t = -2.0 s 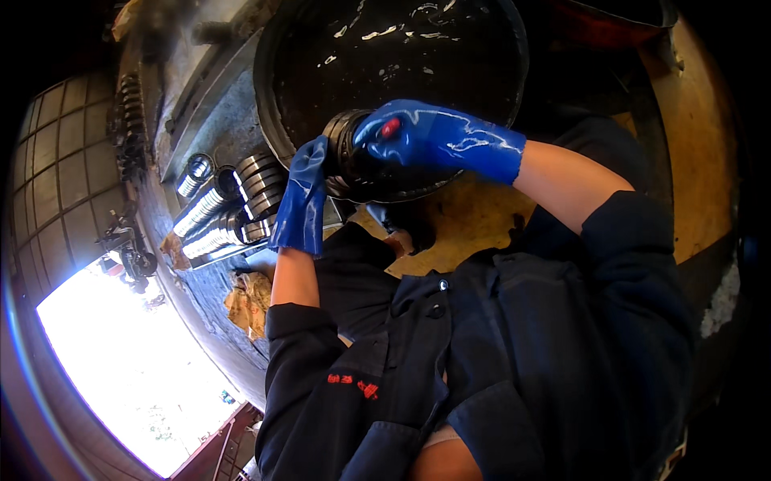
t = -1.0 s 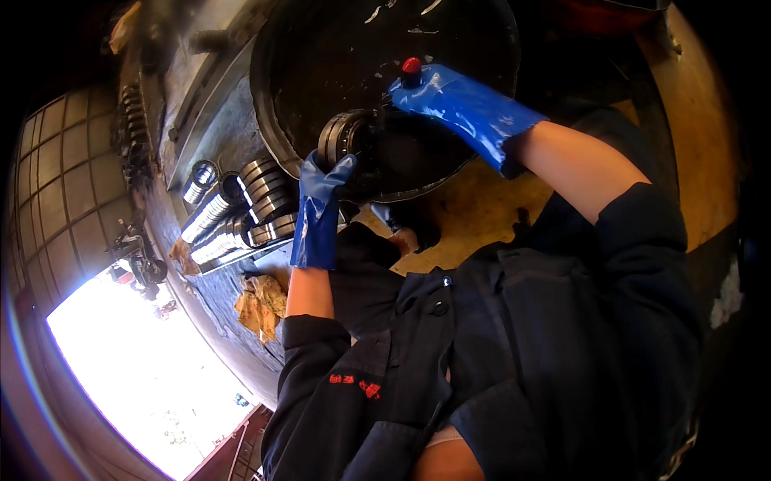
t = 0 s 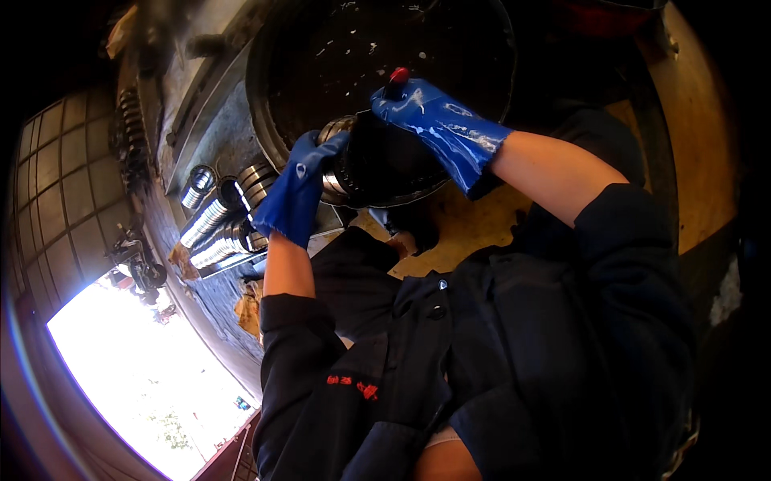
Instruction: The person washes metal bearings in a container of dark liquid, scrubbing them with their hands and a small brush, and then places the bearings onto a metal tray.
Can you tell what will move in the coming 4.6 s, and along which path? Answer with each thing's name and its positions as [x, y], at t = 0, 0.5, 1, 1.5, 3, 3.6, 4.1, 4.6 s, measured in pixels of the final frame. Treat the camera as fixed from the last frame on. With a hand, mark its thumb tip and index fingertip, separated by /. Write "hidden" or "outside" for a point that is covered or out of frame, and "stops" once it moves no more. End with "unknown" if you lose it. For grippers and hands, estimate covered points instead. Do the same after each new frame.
steel roller bearing: [347, 159] [351, 149] [340, 155] [349, 151] [375, 124] [355, 144] [366, 140] [368, 138]
small red-tipped brush: [396, 83] [409, 63] [380, 77] [375, 27] stops
left hand: [346, 140]/[339, 139] [332, 137]/[336, 137] [340, 154]/[328, 148] [341, 136]/[342, 137] [358, 150]/[329, 139] stops
right hand: [374, 109]/[374, 106] [384, 86]/[391, 90] [361, 103]/[364, 108] [389, 53]/[392, 46] [372, 120]/[372, 107] [344, 160]/[362, 118] [361, 150]/[370, 115] [371, 154]/[387, 110]

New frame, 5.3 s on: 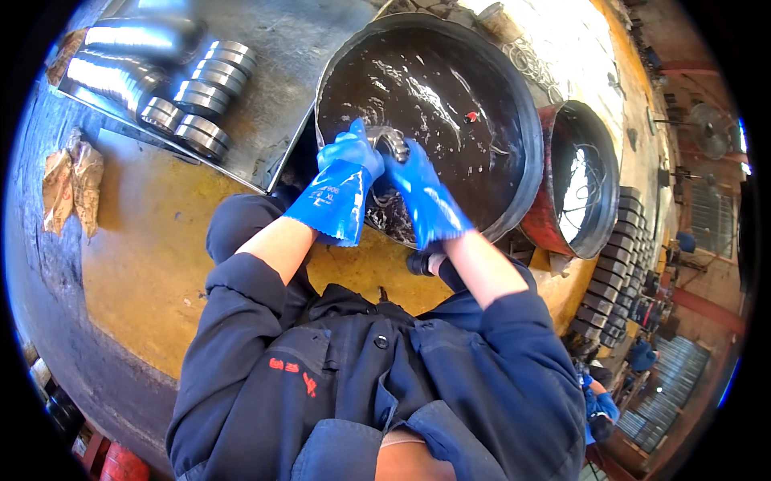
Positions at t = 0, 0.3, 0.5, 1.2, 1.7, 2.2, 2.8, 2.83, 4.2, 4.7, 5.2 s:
steel roller bearing: [385, 154] [377, 152] [385, 159] [385, 148] [380, 149] [384, 152] [383, 149] [384, 147] [391, 159] [386, 154] [373, 163]
left hand: [373, 155]/[354, 124] [380, 153]/[358, 123] [372, 155]/[352, 123] [381, 151]/[358, 121] [377, 151]/[355, 122] [378, 153]/[357, 122] [376, 150]/[356, 121] [379, 149]/[358, 120] [376, 151]/[358, 121] [376, 148]/[360, 120] [365, 142]/[352, 115]
right hand: [383, 160]/[403, 143] [383, 145]/[391, 131] [379, 172]/[401, 154] [387, 144]/[395, 128] [383, 154]/[397, 138] [383, 161]/[406, 144] [383, 149]/[393, 131] [385, 144]/[389, 129] [385, 166]/[407, 152] [386, 160]/[404, 147] [393, 190]/[392, 182]

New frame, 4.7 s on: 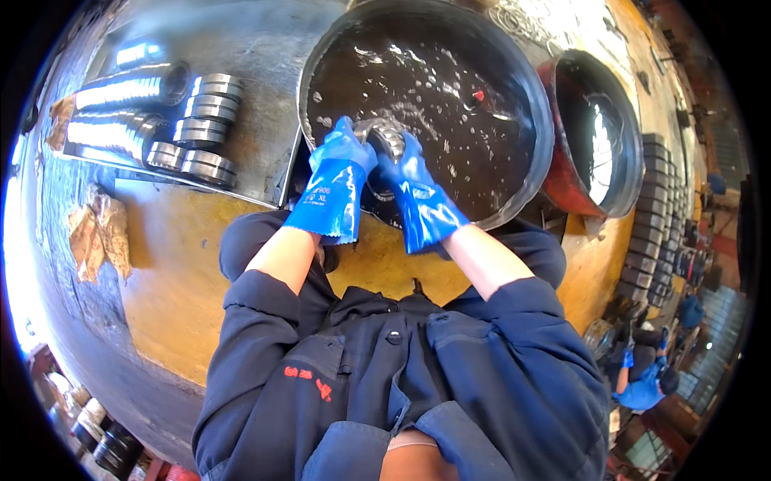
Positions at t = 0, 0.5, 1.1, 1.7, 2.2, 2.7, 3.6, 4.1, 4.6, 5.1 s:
steel roller bearing: [378, 147] [366, 158] [367, 159] [371, 158] [388, 162] [373, 167] [376, 157] [381, 154] [386, 147] [431, 162]
left hand: [365, 143]/[344, 119] [351, 140]/[334, 117] [361, 118]/[361, 133] [360, 115]/[369, 134] [379, 122]/[387, 142] [357, 105]/[377, 131] [353, 117]/[379, 136] [376, 126]/[392, 145] [381, 126]/[391, 139] [372, 117]/[404, 132]
right hand: [378, 153]/[396, 135] [394, 181]/[393, 173] [375, 186]/[372, 172] [368, 173]/[366, 162] [366, 183]/[367, 166] [384, 121]/[363, 118] [367, 162]/[360, 157] [373, 181]/[371, 169] [377, 163]/[379, 152] [399, 209]/[394, 196]

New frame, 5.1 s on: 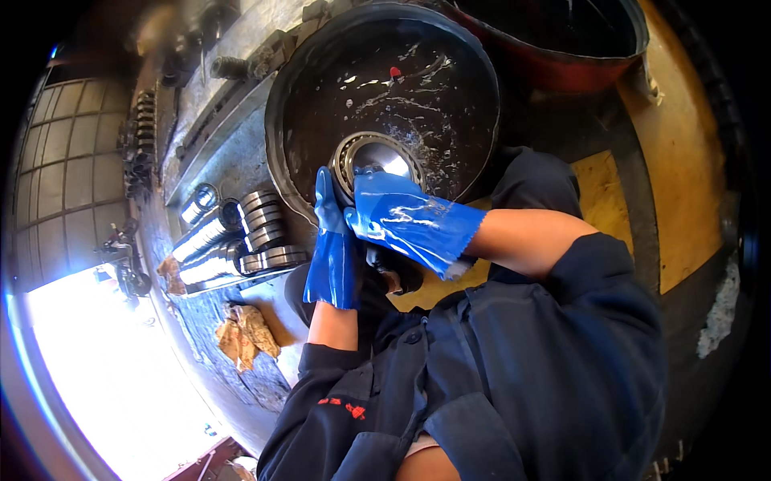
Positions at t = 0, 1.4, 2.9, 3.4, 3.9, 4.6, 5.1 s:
steel roller bearing: [378, 168] [379, 174] [379, 173] [380, 173] [376, 177] [389, 180] [263, 196]
left hand: [314, 173]/[347, 162] [341, 166]/[362, 156] [339, 167]/[367, 156] [340, 167]/[368, 157] [335, 171]/[366, 161] [364, 147]/[393, 158] [243, 192]/[255, 181]
right hand: [359, 228]/[360, 217] [371, 212]/[377, 196] [368, 211]/[382, 193] [369, 208]/[389, 194] [369, 215]/[384, 209] [365, 180]/[385, 188] [253, 200]/[282, 185]

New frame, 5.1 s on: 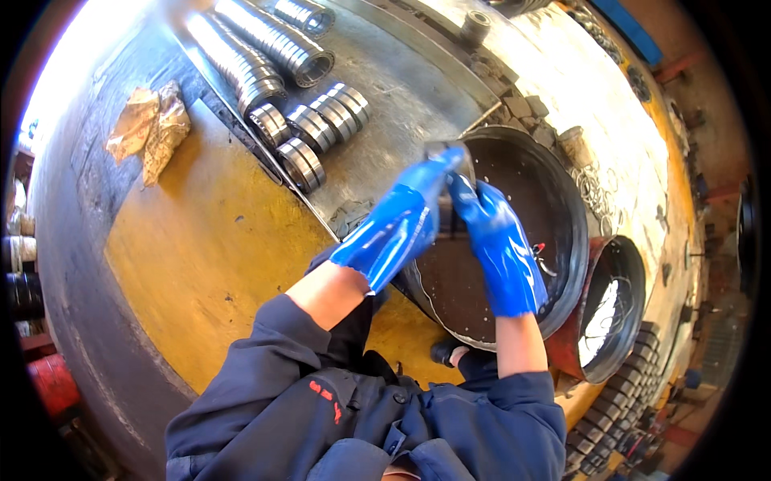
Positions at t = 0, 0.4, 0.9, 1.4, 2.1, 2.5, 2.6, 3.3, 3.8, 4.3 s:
steel roller bearing: [448, 183] [350, 171] [351, 179] [326, 149] stops
steel roller bearing: hidden hidden hidden hidden hidden hidden hidden [513, 283] [460, 260] [457, 252]
left hand: [450, 154]/[461, 166] [340, 148]/[361, 156] [340, 161]/[354, 166] [442, 110]/[454, 116] [484, 210]/[482, 216] [486, 234]/[480, 239] [489, 231]/[481, 236] [508, 252]/[499, 272] [476, 233]/[468, 251] [467, 264]/[449, 227]
right hand: [455, 182]/[461, 201] [346, 152]/[358, 170] [350, 164]/[359, 173] [487, 271]/[473, 265] [533, 260]/[540, 254] [522, 259]/[525, 254] [525, 257]/[529, 254] [525, 261]/[510, 264] [454, 262]/[443, 254] [426, 279]/[427, 261]

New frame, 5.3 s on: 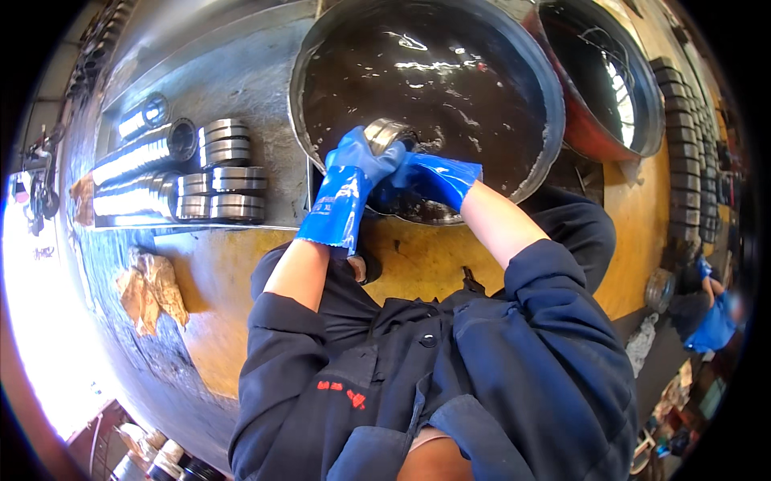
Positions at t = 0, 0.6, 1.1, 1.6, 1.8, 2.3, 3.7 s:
steel roller bearing: [385, 147] [388, 146] [393, 145] [403, 139] [396, 143] [392, 145] [376, 146]
left hand: [402, 148]/[359, 135] [403, 147]/[361, 136] [406, 149]/[370, 141] [412, 145]/[376, 137] [406, 148]/[371, 140] [405, 148]/[366, 143] [400, 137]/[367, 135]
right hand: [377, 174]/[370, 175] [387, 176]/[380, 174] [383, 165]/[379, 164] [388, 144]/[383, 148] [383, 160]/[379, 166] [382, 174]/[377, 175] [362, 175]/[354, 177]

